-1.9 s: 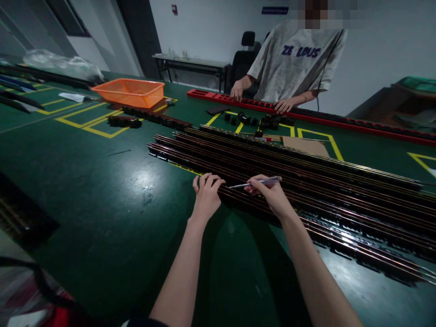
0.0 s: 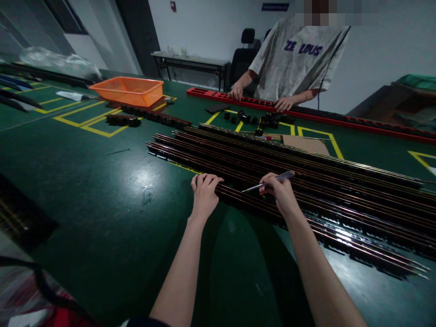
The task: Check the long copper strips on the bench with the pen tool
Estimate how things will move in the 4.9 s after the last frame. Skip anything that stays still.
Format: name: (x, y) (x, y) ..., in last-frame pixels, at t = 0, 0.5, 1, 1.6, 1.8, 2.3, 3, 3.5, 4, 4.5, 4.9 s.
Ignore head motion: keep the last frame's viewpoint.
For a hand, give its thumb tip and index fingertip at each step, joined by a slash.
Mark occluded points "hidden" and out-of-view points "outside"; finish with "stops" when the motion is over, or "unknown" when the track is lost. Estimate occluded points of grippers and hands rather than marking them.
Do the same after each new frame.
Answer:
pen-shaped tester screwdriver: (270, 182) (270, 182) (269, 182) (269, 182) (269, 183) (269, 183) (263, 182) (258, 184) (264, 183) (266, 183) (269, 184)
long black rail with copper strips: (302, 225) (302, 225) (302, 225) (302, 225) (301, 225) (301, 225) (295, 223) (288, 220) (287, 220) (281, 216) (281, 216)
left hand: (211, 188)/(224, 182) (213, 187)/(224, 182) (209, 192)/(226, 182) (215, 191)/(226, 185) (223, 195)/(229, 186) (225, 194)/(230, 186) (218, 191)/(229, 184) (213, 190)/(228, 183) (211, 190)/(226, 182) (211, 186)/(222, 184) (210, 186)/(222, 183)
right hand: (263, 178)/(262, 184) (262, 178)/(261, 184) (263, 178)/(262, 184) (263, 178)/(261, 184) (262, 179)/(261, 184) (262, 178)/(261, 184) (255, 179)/(255, 184) (249, 181)/(249, 184) (256, 180)/(255, 185) (259, 180)/(258, 185) (261, 180)/(260, 185)

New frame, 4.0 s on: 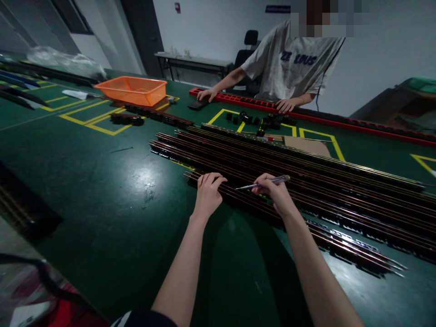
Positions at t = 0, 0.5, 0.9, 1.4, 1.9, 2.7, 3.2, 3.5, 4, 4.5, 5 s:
long black rail with copper strips: (287, 220) (281, 217) (281, 216) (281, 216) (281, 216) (281, 216) (281, 217) (281, 217) (277, 215) (270, 211) (268, 212)
left hand: (212, 190)/(227, 182) (212, 185)/(223, 183) (212, 185)/(223, 183) (210, 186)/(223, 183) (210, 189)/(225, 184) (216, 186)/(225, 185) (228, 185)/(228, 185) (228, 184)/(227, 184) (223, 181)/(225, 183) (216, 179)/(220, 181) (221, 181)/(222, 182)

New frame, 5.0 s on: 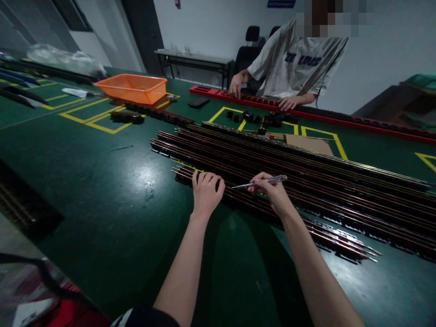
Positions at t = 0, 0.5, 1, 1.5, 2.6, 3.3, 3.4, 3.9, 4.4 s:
pen-shaped tester screwdriver: (262, 183) (266, 183) (274, 182) (275, 183) (275, 183) (270, 183) (269, 183) (265, 182) (261, 181)
long black rail with copper strips: (269, 211) (266, 209) (266, 209) (266, 209) (265, 209) (259, 206) (258, 206) (256, 206) (251, 204)
right hand: (252, 179)/(251, 183) (258, 180)/(257, 185) (267, 180)/(266, 185) (268, 180)/(268, 185) (269, 179)/(268, 186) (261, 179)/(260, 184) (260, 179)/(259, 184) (256, 179)/(256, 184) (252, 177)/(252, 182)

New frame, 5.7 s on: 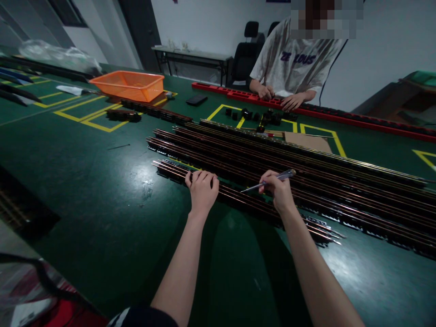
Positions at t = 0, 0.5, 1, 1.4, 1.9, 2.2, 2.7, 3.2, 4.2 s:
long black rail with copper strips: (243, 200) (243, 200) (243, 200) (243, 200) (244, 201) (242, 199) (236, 198) (236, 198) (227, 195)
right hand: (263, 178)/(262, 183) (266, 178)/(265, 183) (266, 177)/(265, 183) (266, 177)/(265, 183) (266, 177)/(265, 182) (265, 177)/(264, 184) (257, 178)/(255, 186) (256, 178)/(254, 185) (269, 178)/(267, 184)

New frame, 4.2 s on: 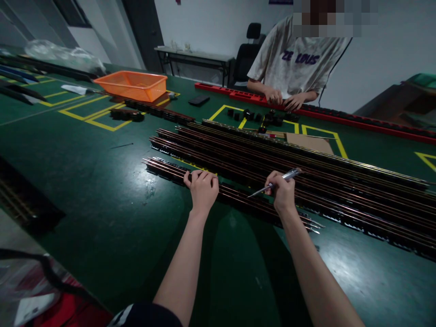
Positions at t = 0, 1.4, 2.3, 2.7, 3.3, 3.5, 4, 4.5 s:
pen-shaped tester screwdriver: (275, 183) (276, 182) (277, 182) (276, 182) (274, 181) (266, 181) (265, 182) (272, 183)
long black rail with copper strips: (229, 194) (229, 194) (229, 192) (229, 192) (228, 191) (221, 190) (215, 188) (214, 189)
left hand: (213, 177)/(219, 183) (222, 179)/(226, 184) (226, 179)/(230, 182) (230, 182)/(232, 186) (232, 182)/(232, 186) (224, 180)/(225, 185) (215, 178)/(220, 184) (215, 178)/(220, 184)
right hand: (270, 178)/(268, 185) (269, 178)/(267, 184) (270, 177)/(268, 184) (269, 177)/(268, 183) (268, 177)/(267, 184) (259, 177)/(258, 183) (258, 178)/(257, 184) (267, 179)/(265, 185)

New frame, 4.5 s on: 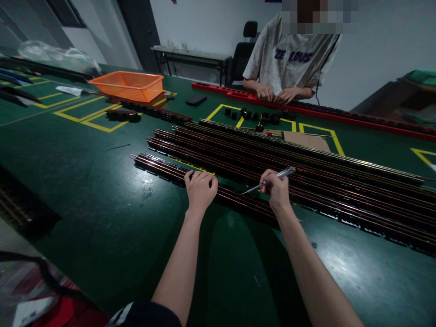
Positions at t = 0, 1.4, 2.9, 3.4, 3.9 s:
long black rail with copper strips: (213, 188) (209, 185) (207, 184) (207, 183) (203, 183)
left hand: (213, 177)/(218, 183) (213, 173)/(215, 181) (232, 182)/(232, 185) (229, 181)/(230, 185) (220, 180)/(224, 185)
right hand: (264, 177)/(263, 183) (268, 175)/(265, 183) (268, 175)/(267, 182) (265, 175)/(264, 182) (256, 176)/(255, 182)

